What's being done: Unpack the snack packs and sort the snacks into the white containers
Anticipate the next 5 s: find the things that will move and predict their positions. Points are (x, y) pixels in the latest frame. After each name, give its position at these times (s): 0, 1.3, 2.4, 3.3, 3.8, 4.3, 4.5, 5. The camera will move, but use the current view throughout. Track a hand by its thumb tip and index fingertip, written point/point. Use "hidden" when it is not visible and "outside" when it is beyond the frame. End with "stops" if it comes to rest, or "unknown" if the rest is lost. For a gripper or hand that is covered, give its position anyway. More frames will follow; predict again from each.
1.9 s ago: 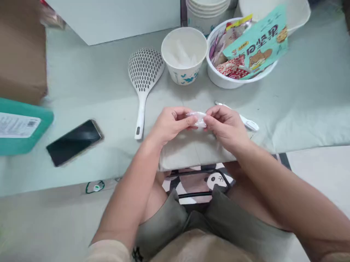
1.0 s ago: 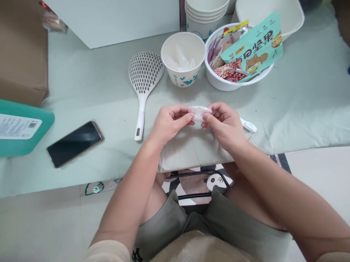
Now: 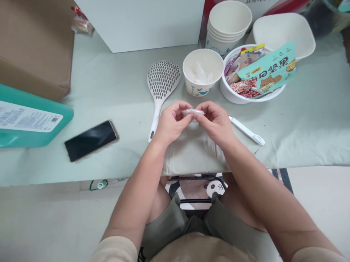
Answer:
white slotted spoon: (161, 90) (161, 91) (91, 74) (85, 30) (111, 49) (141, 71) (159, 85) (157, 84)
left hand: (198, 115)/(192, 111) (157, 124)/(156, 111) (79, 105)/(101, 95) (61, 102)/(78, 91) (47, 107)/(64, 90) (49, 105)/(66, 90) (55, 101)/(70, 85) (64, 102)/(77, 85)
right hand: (190, 114)/(196, 115) (164, 125)/(164, 123) (105, 115)/(107, 113) (89, 56)/(86, 54) unknown

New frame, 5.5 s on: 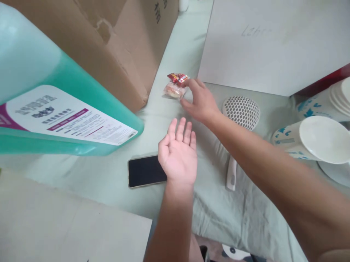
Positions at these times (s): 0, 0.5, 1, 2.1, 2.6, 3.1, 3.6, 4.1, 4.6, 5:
clear plastic wrap of red candy pack: (178, 79) (179, 86) (207, 84) outside outside (308, 191) (325, 203) (301, 183) (292, 171) (326, 194)
white utility knife: hidden hidden hidden outside outside outside outside (343, 244) (328, 240) (338, 207)
left hand: (167, 132)/(173, 118) (169, 134)/(176, 119) (183, 133)/(189, 122) outside/(331, 195) (337, 200)/(328, 193) (303, 193)/(293, 171) (326, 197)/(308, 173) (300, 172)/(294, 158) (292, 161)/(287, 148) (329, 207)/(310, 166)
right hand: (184, 101)/(179, 90) (176, 93)/(177, 85) (201, 92)/(202, 87) outside outside/(332, 209) outside/(312, 205) outside/(305, 216) (329, 224)/(295, 218) (307, 219)/(287, 219) (324, 206)/(318, 196)

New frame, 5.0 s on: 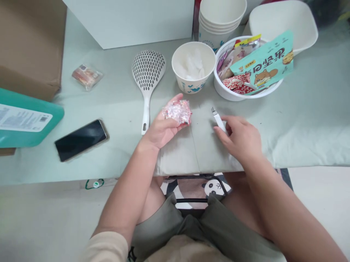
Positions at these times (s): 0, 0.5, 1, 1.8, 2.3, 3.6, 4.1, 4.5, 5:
clear plastic wrap of red candy pack: (178, 113) (200, 124) (198, 126) (195, 123) (195, 128) (190, 137) (192, 140) (186, 138) (189, 140)
white utility knife: (220, 124) (225, 132) stops
left hand: (182, 121)/(182, 96) (209, 129)/(209, 121) (200, 116)/(201, 119) (202, 127)/(192, 102) (185, 113)/(183, 117) (187, 120)/(183, 112) (188, 138)/(183, 142) (168, 131)/(166, 137) (183, 127)/(184, 130)
right hand: (216, 128)/(217, 122) (204, 131)/(207, 127) (214, 128)/(212, 132) (205, 133)/(206, 126) (206, 136)/(203, 131) (194, 144)/(189, 142) (200, 142)/(200, 141) (192, 144)/(189, 145) (193, 147)/(190, 147)

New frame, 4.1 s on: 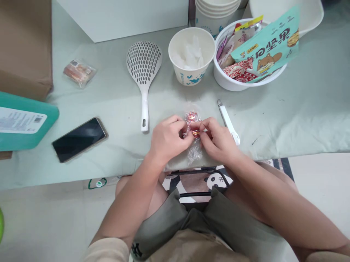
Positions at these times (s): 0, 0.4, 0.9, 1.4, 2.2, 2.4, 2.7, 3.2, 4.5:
clear plastic wrap of red candy pack: (193, 133) (188, 131) (191, 132) (187, 129) (186, 131) (185, 129) (181, 127) (191, 120) (191, 128)
left hand: (189, 131)/(184, 136) (168, 126)/(166, 131) (184, 120)/(185, 123) (171, 107)/(170, 99) (168, 97)/(171, 106) (172, 99)/(174, 105) (163, 97)/(163, 105) (159, 102)/(156, 100) (171, 156)/(174, 145)
right hand: (202, 135)/(201, 134) (194, 137)/(190, 138) (195, 141)/(191, 141) (194, 140)/(191, 142) (194, 133)/(189, 130) (183, 134)/(177, 127) (189, 129)/(183, 127) (220, 124)/(214, 115) (219, 144)/(217, 134)

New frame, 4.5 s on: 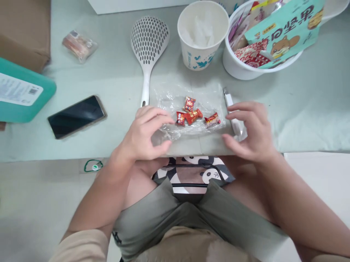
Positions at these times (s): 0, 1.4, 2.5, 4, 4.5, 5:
clear plastic wrap of red candy pack: (192, 115) (193, 127) stops
bunch of red wrapped candies: (194, 115) (194, 115) (194, 115) (186, 109) (181, 105) (207, 90)
left hand: (169, 139)/(174, 127) (182, 111)/(189, 101) (175, 102)/(178, 99) (177, 124)/(183, 115) (170, 115)/(168, 96) (172, 109)/(170, 95)
right hand: (221, 131)/(219, 120) (209, 112)/(207, 104) (209, 120)/(202, 111) (189, 108)/(184, 94) (183, 112)/(183, 98) (199, 95)/(201, 82)

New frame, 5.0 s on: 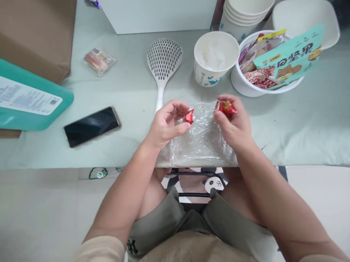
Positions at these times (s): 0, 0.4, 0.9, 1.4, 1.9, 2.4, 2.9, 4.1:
clear plastic wrap of red candy pack: (200, 136) (200, 136) (200, 136) (200, 136) (200, 136) (200, 136) (200, 136) (191, 112)
bunch of red wrapped candies: (224, 108) (213, 119) (244, 106) (285, 18) (247, 53) (256, 46) stops
left hand: (194, 126)/(187, 111) (209, 128)/(210, 123) (211, 125)/(212, 118) (210, 111)/(211, 107) (209, 113)/(212, 110) (209, 113)/(211, 111) (209, 111)/(210, 111) (171, 89)/(175, 93)
right hand: (214, 111)/(214, 99) (218, 108)/(206, 110) (223, 114)/(231, 99) (270, 42)/(262, 25) (247, 67)/(241, 51) (256, 42)/(244, 44) (276, 21)/(266, 19) (213, 118)/(217, 104)

